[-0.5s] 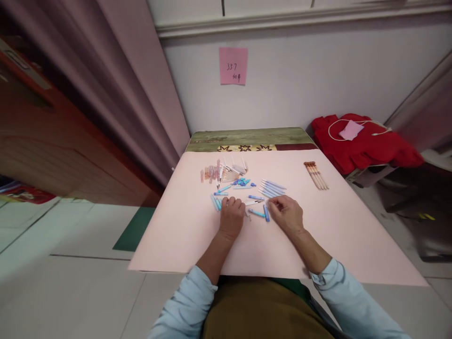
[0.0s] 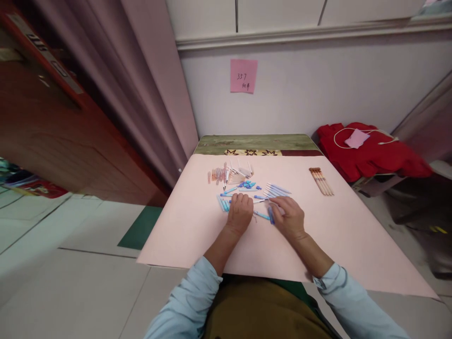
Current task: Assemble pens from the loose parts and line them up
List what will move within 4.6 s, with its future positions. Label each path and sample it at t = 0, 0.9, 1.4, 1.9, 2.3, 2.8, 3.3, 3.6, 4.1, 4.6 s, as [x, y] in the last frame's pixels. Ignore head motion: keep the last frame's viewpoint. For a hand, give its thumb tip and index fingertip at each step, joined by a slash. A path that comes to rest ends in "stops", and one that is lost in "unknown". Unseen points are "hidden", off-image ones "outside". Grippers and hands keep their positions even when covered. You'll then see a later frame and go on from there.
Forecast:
white pen refill: hidden [294, 186] [291, 186] [287, 186] [281, 187] [278, 186] [272, 187] hidden hidden hidden
light blue pen barrel: hidden [220, 203] [221, 199] [216, 191] [247, 192] [260, 194] [260, 195] [259, 193] [255, 193] [275, 197]
left hand: [248, 201]/[250, 205] [206, 203]/[206, 202] [222, 195]/[216, 200] [211, 185]/[212, 189] [251, 193]/[251, 191] [258, 199]/[259, 194] [258, 200]/[261, 195] [256, 197]/[257, 195] [254, 193]/[254, 193] [259, 201]/[263, 193]
right hand: [273, 204]/[269, 201] [293, 184]/[297, 181] [289, 185]/[290, 186] [285, 185]/[287, 184] [285, 183]/[282, 186] [284, 183]/[281, 185] [274, 186]/[273, 188] [265, 193]/[262, 191] [262, 197]/[261, 197] [283, 205]/[283, 204]

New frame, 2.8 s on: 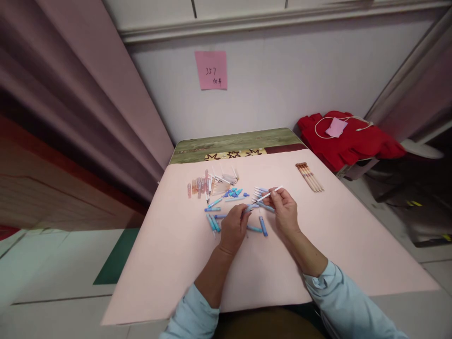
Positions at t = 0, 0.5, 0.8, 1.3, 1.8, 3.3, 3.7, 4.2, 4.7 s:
light blue pen barrel: [249, 207] [249, 208] [248, 207] [243, 207] [266, 206] hidden hidden hidden hidden
light blue pen barrel: [234, 200] [234, 200] [234, 200] [234, 200] [234, 200] [234, 200] [234, 197] [216, 201] [215, 200]
left hand: [248, 214]/[248, 207] [248, 214]/[250, 207] [245, 212]/[245, 209] [242, 209]/[242, 207] [249, 213]/[252, 204] [204, 202]/[204, 199] [212, 201]/[212, 199] stops
right hand: [273, 192]/[270, 193] [263, 197]/[262, 199] [254, 206]/[251, 203] [252, 211]/[251, 211] [275, 214]/[275, 213] [241, 200]/[241, 200] [242, 199]/[241, 199] [238, 214]/[237, 215] [246, 220]/[245, 222]

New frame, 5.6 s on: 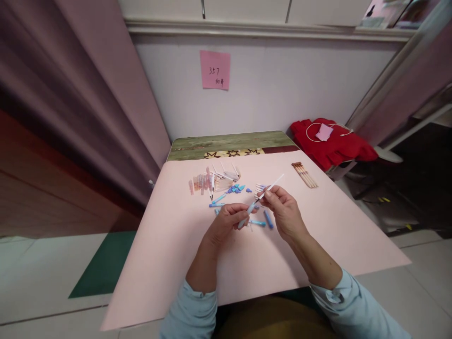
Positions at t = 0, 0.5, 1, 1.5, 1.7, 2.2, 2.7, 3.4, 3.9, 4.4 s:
white pen refill: [271, 186] [261, 195] hidden hidden hidden hidden hidden hidden hidden hidden
light blue pen barrel: [248, 213] [248, 215] [241, 206] [253, 211] [268, 210] [267, 206] stops
left hand: [248, 213]/[255, 212] [249, 214]/[256, 213] [241, 203]/[245, 202] [256, 212]/[254, 210] [249, 205]/[248, 202] [235, 200]/[236, 200] [248, 208]/[251, 205] [260, 206]/[261, 205] [262, 205]/[263, 204] [258, 203]/[258, 205]
right hand: [266, 191]/[265, 193] [258, 201]/[258, 201] [254, 212]/[253, 211] [261, 223]/[260, 222] [278, 218]/[277, 217] [281, 213]/[280, 213] stops

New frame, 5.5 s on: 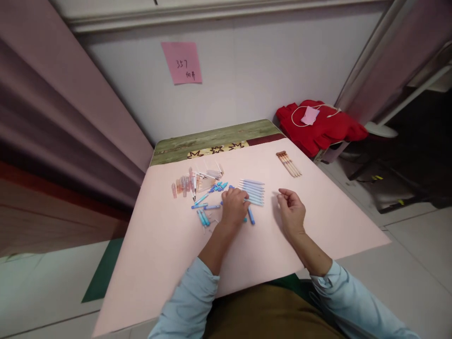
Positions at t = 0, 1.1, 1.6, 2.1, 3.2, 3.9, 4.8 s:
left hand: [247, 202]/[248, 200] [234, 196]/[238, 199] [231, 197]/[235, 199] [231, 199]/[236, 200] [191, 233]/[193, 230] [192, 233]/[194, 230] [188, 226]/[191, 221]
right hand: [281, 195]/[281, 191] [265, 207]/[265, 207] [268, 208]/[267, 206] [263, 206]/[263, 206] [256, 183]/[256, 184] unknown

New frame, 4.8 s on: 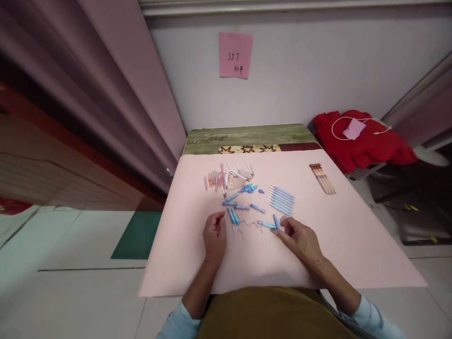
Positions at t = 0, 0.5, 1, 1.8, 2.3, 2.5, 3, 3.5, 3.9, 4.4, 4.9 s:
turquoise pen cap: [232, 198] [232, 198] [232, 198] [232, 198] [232, 198] [232, 198] [231, 198] [235, 195] [246, 200] [251, 204] [228, 209]
left hand: [222, 220]/[224, 215] [222, 219]/[223, 215] [217, 209]/[220, 210] [206, 210]/[210, 215] [207, 210]/[210, 214] [209, 210]/[211, 213] [210, 210]/[212, 212] [211, 210]/[213, 212] [214, 212]/[217, 211] [236, 213]/[235, 210] [226, 207]/[229, 208]
right hand: [276, 231]/[283, 228] [282, 226]/[284, 231] [294, 223]/[295, 228] [289, 223]/[290, 227] [284, 215]/[283, 219] [258, 201]/[256, 202] [238, 198]/[235, 196] [242, 198]/[239, 196] [248, 202]/[250, 203] [253, 208]/[253, 209] [265, 207]/[265, 211]

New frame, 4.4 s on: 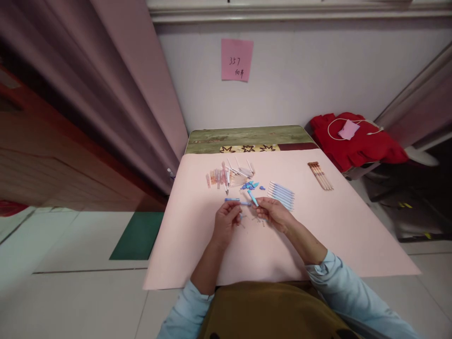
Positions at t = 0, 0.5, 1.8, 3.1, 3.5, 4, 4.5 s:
turquoise pen cap: [253, 199] [232, 204] [231, 204] [240, 202] stops
left hand: [239, 207]/[238, 204] [229, 200]/[232, 203] [232, 205]/[232, 203] [243, 200]/[243, 200] stops
right hand: [255, 202]/[255, 203] [267, 200]/[267, 205] [259, 209]/[260, 211] [253, 204]/[251, 202] [248, 203]/[249, 202] [261, 205]/[261, 205] [267, 209]/[267, 210]

